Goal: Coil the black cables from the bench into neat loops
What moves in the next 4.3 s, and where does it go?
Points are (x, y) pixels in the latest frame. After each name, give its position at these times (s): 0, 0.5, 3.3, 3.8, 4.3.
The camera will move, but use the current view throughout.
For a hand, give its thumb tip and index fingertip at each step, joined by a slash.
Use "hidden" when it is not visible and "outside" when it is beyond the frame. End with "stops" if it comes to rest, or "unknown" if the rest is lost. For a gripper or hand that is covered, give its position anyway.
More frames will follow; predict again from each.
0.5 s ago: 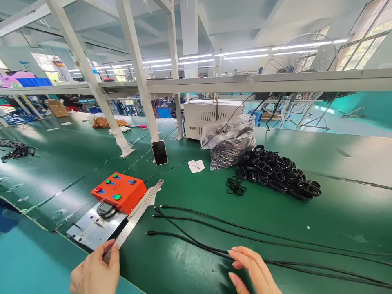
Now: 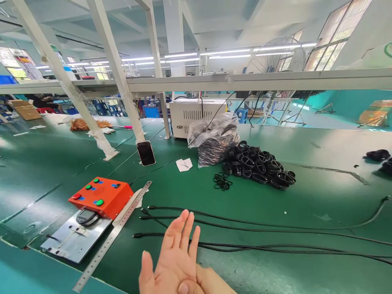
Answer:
black cable: (263, 249) (263, 249) (258, 246) (189, 218) (190, 219)
left hand: (147, 248)/(178, 216) (127, 230)/(146, 215) (148, 241)/(150, 238) (172, 268)/(181, 270) (191, 272)/(209, 256)
right hand: (177, 277)/(168, 276) (217, 233)/(192, 282) unknown

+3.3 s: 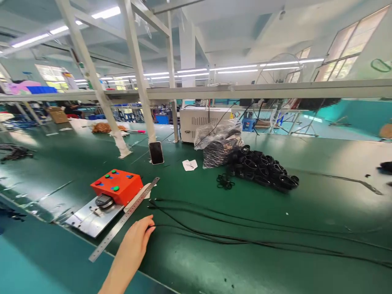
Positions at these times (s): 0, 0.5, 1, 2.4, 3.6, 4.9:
black cable: (257, 243) (192, 211) (192, 212) (184, 267) (208, 249) (170, 262)
left hand: (154, 227)/(155, 226) (174, 243)/(182, 245) (191, 249)/(207, 238) (150, 228)/(151, 204) (190, 240)/(201, 225) (152, 214)/(165, 200)

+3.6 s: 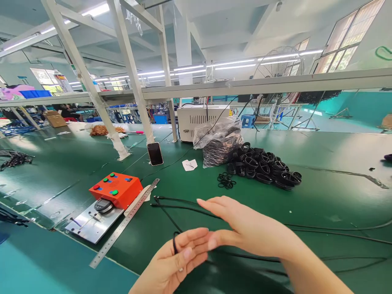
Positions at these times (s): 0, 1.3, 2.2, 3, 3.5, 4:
black cable: (211, 251) (169, 269) (176, 271) (172, 279) (171, 265) (169, 284)
left hand: (192, 244)/(202, 227) (151, 218)/(165, 203) (157, 224)/(170, 205) (174, 243)/(200, 263) (152, 230)/(160, 212) (174, 254)/(192, 264)
right hand: (208, 240)/(198, 207) (186, 282)/(188, 283) outside (177, 240)/(180, 241) outside/(202, 293) (177, 239)/(190, 241)

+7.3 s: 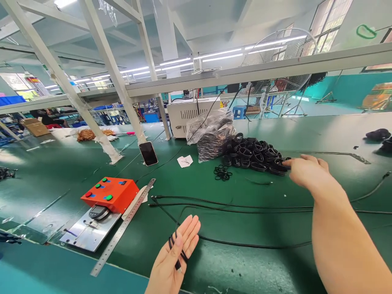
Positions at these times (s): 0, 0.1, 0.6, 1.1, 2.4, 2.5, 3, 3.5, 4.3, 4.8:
black cable: (179, 245) (186, 238) (180, 247) (192, 252) (199, 254) (198, 256) (174, 255) (166, 262) (186, 273) (151, 277)
left hand: (180, 231)/(190, 216) (189, 231)/(197, 214) (184, 233)/(200, 218) (204, 257)/(214, 242) (212, 266)/(225, 244) (211, 269)/(225, 247) (189, 242)/(201, 223) (173, 241)/(179, 214) (193, 247)/(215, 248) (154, 253)/(163, 222)

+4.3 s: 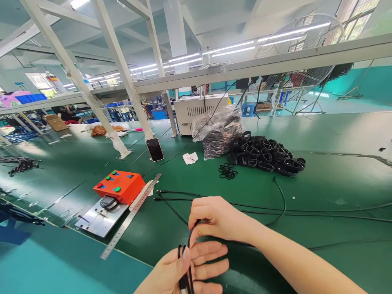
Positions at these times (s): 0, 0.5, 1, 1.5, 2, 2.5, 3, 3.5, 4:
black cable: (186, 265) (154, 265) (139, 278) outside outside (110, 282) (149, 274) (166, 243) (167, 254)
left hand: (193, 242)/(215, 244) (156, 243)/(166, 215) (137, 254)/(149, 234) outside/(151, 271) outside/(62, 275) (120, 247)/(133, 224) (145, 245)/(156, 237) (164, 228)/(164, 209) (166, 248)/(178, 259)
right hand: (192, 231)/(193, 231) (187, 260)/(186, 262) outside/(195, 288) outside outside/(152, 284) (185, 268)/(176, 274) (185, 211)/(194, 210) (231, 277)/(243, 293) (190, 229)/(196, 242)

